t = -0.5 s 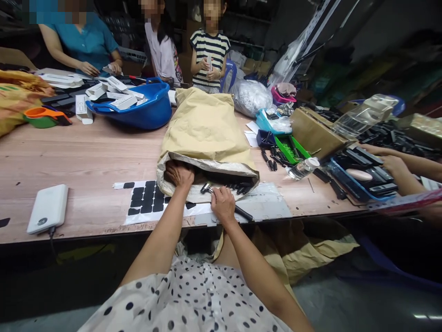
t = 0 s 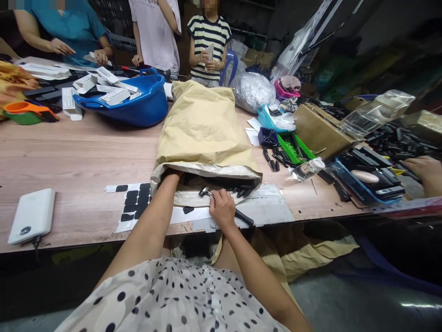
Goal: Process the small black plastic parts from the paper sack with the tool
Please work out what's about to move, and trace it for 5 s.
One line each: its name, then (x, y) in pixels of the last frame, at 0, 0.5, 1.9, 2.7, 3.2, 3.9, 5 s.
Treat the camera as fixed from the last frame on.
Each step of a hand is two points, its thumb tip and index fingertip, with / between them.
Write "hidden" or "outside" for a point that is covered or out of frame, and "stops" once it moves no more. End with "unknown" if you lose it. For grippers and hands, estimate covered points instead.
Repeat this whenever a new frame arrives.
small hammer with black handle: (227, 207) (229, 206) (232, 204) (216, 213) (232, 208) stops
small black plastic part: hidden hidden (189, 200) (190, 201) (192, 201) (204, 246) hidden
right hand: (212, 197)/(210, 194) (213, 195)/(210, 191) (220, 196)/(215, 193) (202, 203)/(196, 196) (220, 197)/(216, 193) stops

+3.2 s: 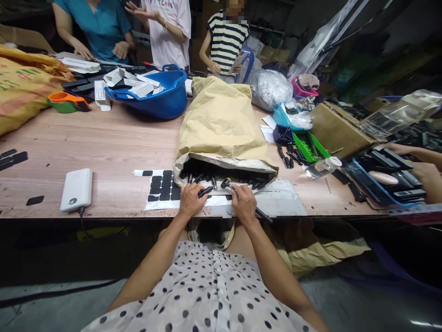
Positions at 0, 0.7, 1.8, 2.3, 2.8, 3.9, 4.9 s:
small hammer with black handle: (244, 200) (244, 202) (244, 200) (244, 200) (231, 203) (246, 200) (245, 200)
small black plastic part: (205, 192) (215, 234) hidden hidden hidden hidden hidden
small black plastic part: hidden (193, 181) (193, 182) (204, 189) (203, 190) (205, 190) (218, 234)
left hand: (204, 194)/(205, 191) (213, 237)/(216, 233) (191, 185)/(192, 183) (202, 191)/(202, 190) (203, 191)/(202, 190) (204, 192)/(203, 191) (217, 233)/(218, 234)
right hand: (233, 189)/(229, 186) (231, 190)/(228, 186) (231, 190)/(228, 186) (232, 190)/(228, 185) (222, 192)/(216, 187) (235, 187)/(231, 183) (234, 188)/(232, 183)

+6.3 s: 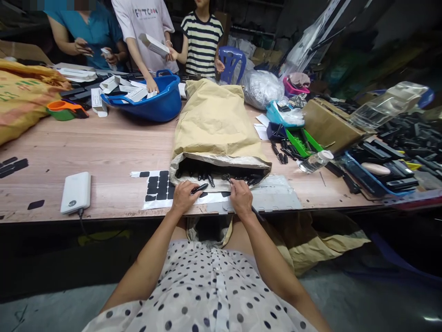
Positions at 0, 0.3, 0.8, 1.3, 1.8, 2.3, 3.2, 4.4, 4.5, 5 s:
small hammer with black handle: (242, 197) (228, 198) (223, 201) (241, 196) (241, 198) (240, 196) (240, 196) (228, 200) (232, 197) (238, 196)
small black plastic part: (200, 188) (200, 188) (199, 188) (201, 188) (212, 215) hidden hidden hidden hidden hidden
small black plastic part: (211, 181) (211, 181) (211, 181) (211, 181) (211, 181) (211, 181) (201, 188) (202, 188) (201, 188) (203, 195)
left hand: (199, 190)/(199, 188) (200, 190)/(201, 187) (201, 189)/(201, 188) (201, 191)/(201, 187) (211, 216)/(211, 214) (221, 206)/(216, 211) (201, 190)/(200, 188) (202, 189)/(201, 189) (203, 189)/(201, 189) (205, 198)/(204, 197)
right hand: (231, 184)/(227, 179) (218, 187)/(212, 181) (211, 190)/(206, 183) (231, 183)/(227, 179) (230, 185)/(227, 180) (228, 184)/(226, 180) (230, 184)/(227, 180) (217, 190)/(211, 185) (222, 187)/(217, 182) (226, 185)/(222, 182)

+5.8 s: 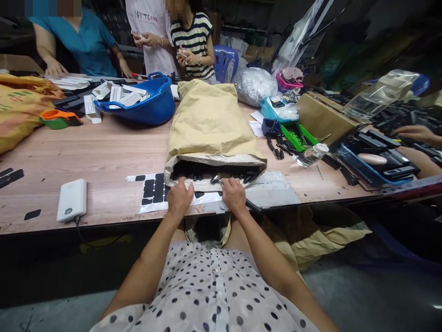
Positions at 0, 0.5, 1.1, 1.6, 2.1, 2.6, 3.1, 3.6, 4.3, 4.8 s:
small hammer with black handle: (235, 195) (236, 195) (236, 194) (228, 198) (224, 204) (240, 196) stops
small black plastic part: hidden (179, 184) (201, 188) (201, 187) (199, 189) (202, 186) (215, 222) hidden hidden hidden
small black plastic part: hidden hidden hidden hidden hidden hidden hidden hidden (191, 183) (200, 187)
left hand: (191, 187)/(187, 184) (181, 184)/(178, 186) (199, 190)/(200, 187) (200, 189)/(201, 187) (200, 190)/(202, 187) (199, 191)/(200, 188) (210, 225)/(212, 223) (214, 229)/(215, 230) (190, 188)/(188, 185) (197, 192)/(197, 189)
right hand: (223, 184)/(220, 181) (223, 185)/(219, 182) (224, 184)/(220, 180) (216, 190)/(210, 184) (211, 193)/(204, 187) (226, 187)/(222, 183) stops

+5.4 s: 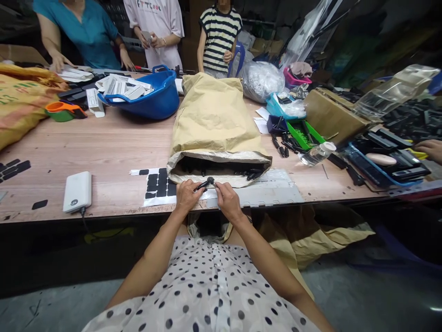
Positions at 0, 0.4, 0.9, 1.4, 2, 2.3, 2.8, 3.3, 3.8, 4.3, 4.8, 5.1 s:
small hammer with black handle: (228, 198) (226, 201) (242, 192) (241, 192) (240, 191) (240, 192) (240, 192) (240, 192) (233, 193) (226, 197) (239, 194) (238, 194)
small black plastic part: (201, 185) (201, 186) (204, 183) (205, 189) (213, 227) hidden hidden hidden hidden hidden hidden hidden
left hand: (202, 187)/(203, 184) (203, 187)/(203, 184) (202, 187)/(202, 185) (203, 194)/(203, 193) (214, 229)/(214, 228) (195, 174)/(194, 178) (189, 169)/(187, 171) (201, 188)/(200, 187) (202, 186)/(202, 184) (203, 186)/(203, 185) (200, 181)/(202, 187) (198, 181)/(199, 188)
right hand: (218, 188)/(212, 182) (214, 189)/(208, 184) (231, 181)/(227, 178) (230, 182)/(227, 177) (229, 182)/(226, 177) (229, 182)/(226, 177) (228, 182)/(225, 177) (229, 182)/(226, 178) (223, 182)/(217, 177) (215, 185)/(209, 180) (227, 182)/(223, 178) (225, 183)/(222, 179)

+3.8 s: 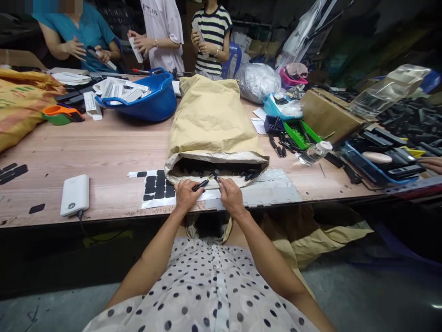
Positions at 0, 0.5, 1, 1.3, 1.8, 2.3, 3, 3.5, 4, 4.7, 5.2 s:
small black plastic part: (200, 185) (199, 186) (202, 183) (200, 182) (214, 226) hidden hidden hidden hidden hidden hidden
small black plastic part: hidden hidden hidden hidden hidden hidden (202, 185) (200, 185) (199, 186) (202, 184) (209, 209)
left hand: (201, 188)/(201, 185) (202, 188)/(201, 186) (198, 182)/(200, 188) (196, 182)/(198, 190) (212, 227)/(212, 229) (203, 180)/(200, 180) (198, 191)/(199, 187) (199, 189)/(199, 186) (199, 189)/(199, 186) (198, 190)/(199, 186) (205, 211)/(204, 212)
right hand: (221, 183)/(215, 178) (213, 187)/(207, 182) (225, 183)/(221, 179) (224, 184)/(221, 181) (223, 184)/(220, 180) (222, 184)/(220, 180) (222, 184)/(220, 180) (219, 183)/(214, 179) (213, 185)/(208, 181) (224, 183)/(221, 179) (223, 183)/(220, 179)

